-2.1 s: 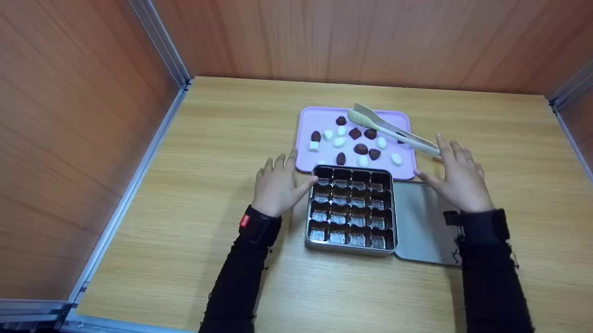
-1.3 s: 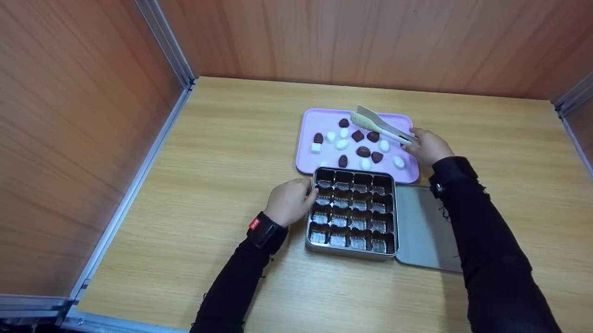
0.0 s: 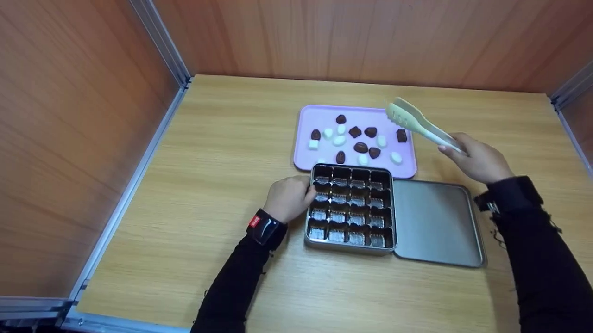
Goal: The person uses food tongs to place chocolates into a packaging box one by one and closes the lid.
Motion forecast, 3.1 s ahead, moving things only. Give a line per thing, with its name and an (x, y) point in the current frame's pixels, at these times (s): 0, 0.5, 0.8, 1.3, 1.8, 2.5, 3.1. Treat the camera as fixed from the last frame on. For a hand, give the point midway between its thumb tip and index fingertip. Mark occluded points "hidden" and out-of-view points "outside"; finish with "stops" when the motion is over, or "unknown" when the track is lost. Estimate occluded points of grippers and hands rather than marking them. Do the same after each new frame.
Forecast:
pale green food tongs: (429, 130) (434, 170) (427, 171) (417, 163) (372, 180) (361, 179) (360, 178)
white oval chocolate: (396, 157) (396, 157) (394, 157) (382, 145) hidden hidden (320, 180)
right hand: (439, 144) (446, 179) (439, 181) (432, 173) (381, 184) (366, 182) (366, 179)

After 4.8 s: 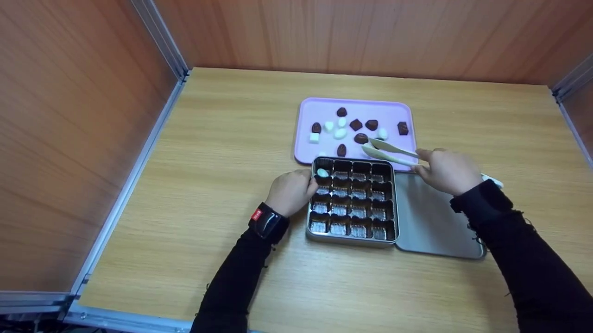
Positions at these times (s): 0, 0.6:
white oval chocolate: (365, 150) (362, 138)

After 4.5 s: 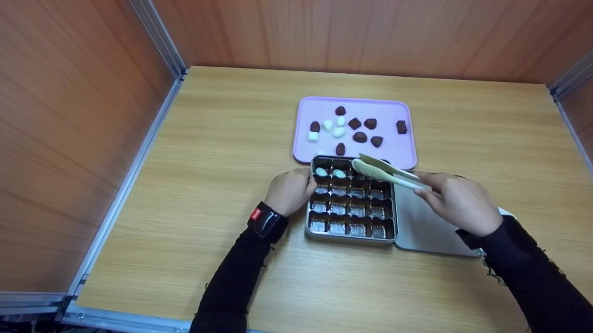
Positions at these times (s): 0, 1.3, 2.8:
pale green food tongs: (401, 178) (393, 150) (372, 135)
right hand: (412, 182) (401, 154) (376, 139)

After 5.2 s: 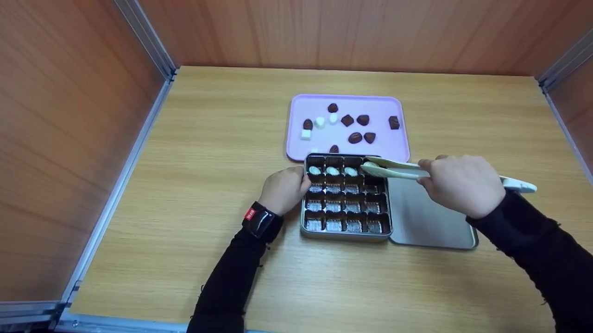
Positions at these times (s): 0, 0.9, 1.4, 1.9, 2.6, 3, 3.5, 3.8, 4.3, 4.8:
pale green food tongs: (410, 171) (409, 154) (399, 144) (401, 146) (362, 180) (358, 186) (357, 183) (357, 182) (357, 182) (395, 142)
dark heart-shaped chocolate: (370, 137) (370, 137) (370, 137) (367, 135) (317, 169) (314, 180) hidden hidden hidden (315, 186)
right hand: (419, 177) (418, 156) (409, 151) (407, 151) (370, 181) (363, 186) (359, 183) (359, 183) (360, 181) (401, 148)

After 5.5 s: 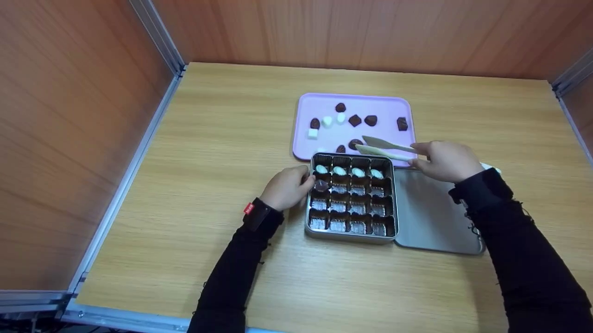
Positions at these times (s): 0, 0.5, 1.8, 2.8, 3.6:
pale green food tongs: (400, 153) (392, 149) (384, 187) (381, 183) (401, 129)
dark oval chocolate: (355, 144) (355, 143) (339, 181) hidden (339, 188)
right hand: (408, 154) (396, 151) (390, 188) (384, 184) (409, 139)

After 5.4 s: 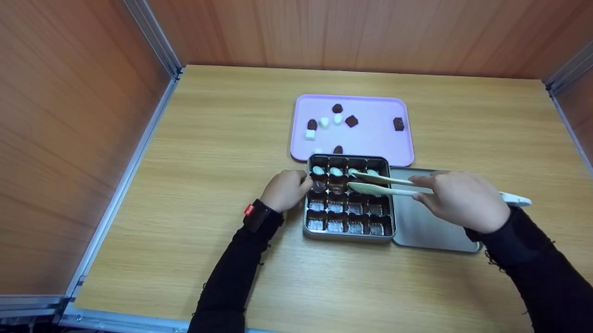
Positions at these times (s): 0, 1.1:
pale green food tongs: (402, 187) (392, 141)
right hand: (408, 189) (399, 147)

